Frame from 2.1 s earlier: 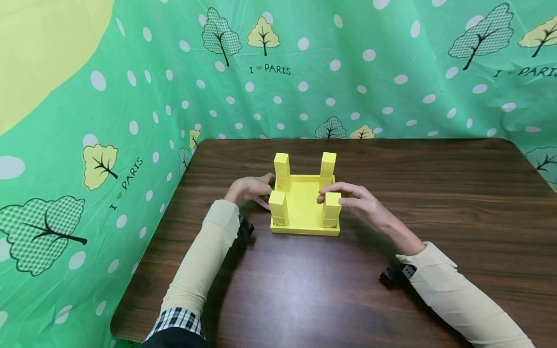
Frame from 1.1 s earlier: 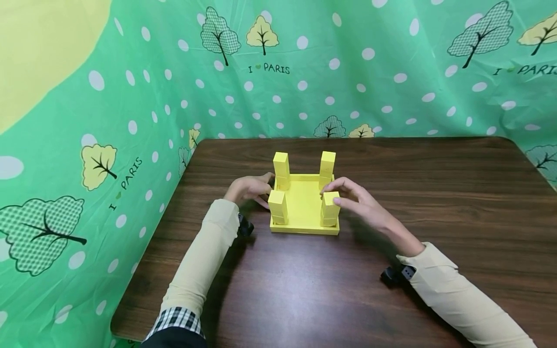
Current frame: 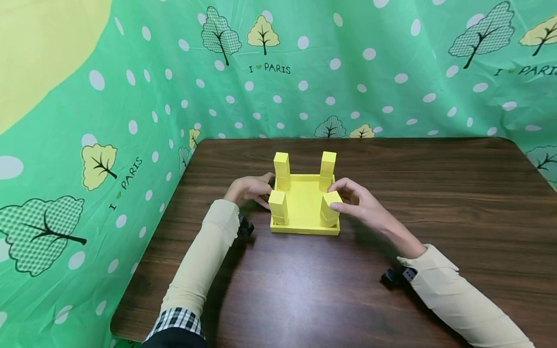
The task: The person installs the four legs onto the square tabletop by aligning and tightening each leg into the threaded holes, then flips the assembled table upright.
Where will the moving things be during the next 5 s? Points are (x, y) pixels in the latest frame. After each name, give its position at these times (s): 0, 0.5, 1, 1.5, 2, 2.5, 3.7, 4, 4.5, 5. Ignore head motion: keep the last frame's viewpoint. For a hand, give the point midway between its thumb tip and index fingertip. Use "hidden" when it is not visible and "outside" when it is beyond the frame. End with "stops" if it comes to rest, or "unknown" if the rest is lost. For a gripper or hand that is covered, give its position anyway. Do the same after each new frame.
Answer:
yellow square tabletop with attached legs: (305, 203) (305, 203) (305, 203) (305, 203) (305, 203) (305, 203) (305, 203) (305, 203) (305, 202) (313, 189)
yellow square table leg: (331, 209) (331, 209) (331, 209) (331, 209) (331, 209) (331, 210) (331, 209) (331, 209) (331, 209) (342, 209)
right hand: (339, 199) (340, 193) (338, 196) (338, 197) (339, 199) (339, 199) (347, 189) (346, 191) (345, 190) (353, 179)

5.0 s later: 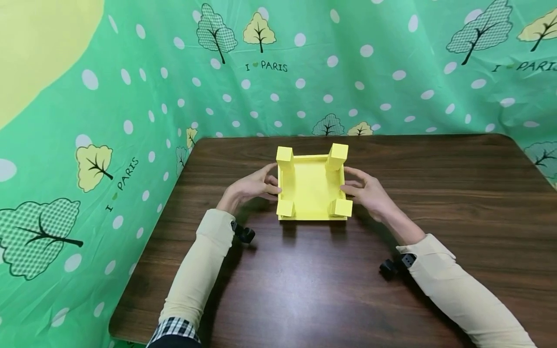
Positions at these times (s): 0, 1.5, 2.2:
yellow square tabletop with attached legs: (311, 188) (330, 161) (328, 165)
yellow square table leg: (340, 208) (343, 192) hidden
left hand: (288, 176) (300, 158) (297, 165)
right hand: (351, 177) (379, 163) (376, 169)

